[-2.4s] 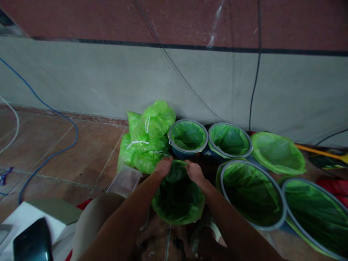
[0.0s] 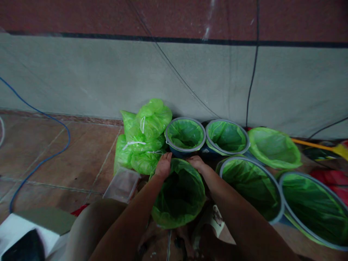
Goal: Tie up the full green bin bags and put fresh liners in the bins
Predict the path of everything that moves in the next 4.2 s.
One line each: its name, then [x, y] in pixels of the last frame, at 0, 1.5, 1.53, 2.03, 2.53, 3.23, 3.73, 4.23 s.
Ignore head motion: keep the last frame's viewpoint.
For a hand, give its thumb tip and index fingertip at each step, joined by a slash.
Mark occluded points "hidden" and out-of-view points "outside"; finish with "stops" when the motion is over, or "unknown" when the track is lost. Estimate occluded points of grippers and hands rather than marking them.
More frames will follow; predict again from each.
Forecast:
bin with green liner: [178, 193] [174, 188] [174, 188] [176, 189] [176, 186] stops
left hand: [167, 162]/[171, 153] [161, 154]/[162, 158] [162, 154]/[162, 158] [165, 161]/[166, 159] [163, 164]/[163, 153] [158, 161]/[158, 156] [160, 166]/[159, 163] [169, 163]/[168, 158]
right hand: [184, 156]/[185, 160] [196, 172]/[197, 167] [194, 168]/[194, 165] [183, 163]/[181, 161] [189, 166]/[190, 165] [197, 176]/[202, 168] [205, 175]/[207, 168] [229, 186]/[227, 187]

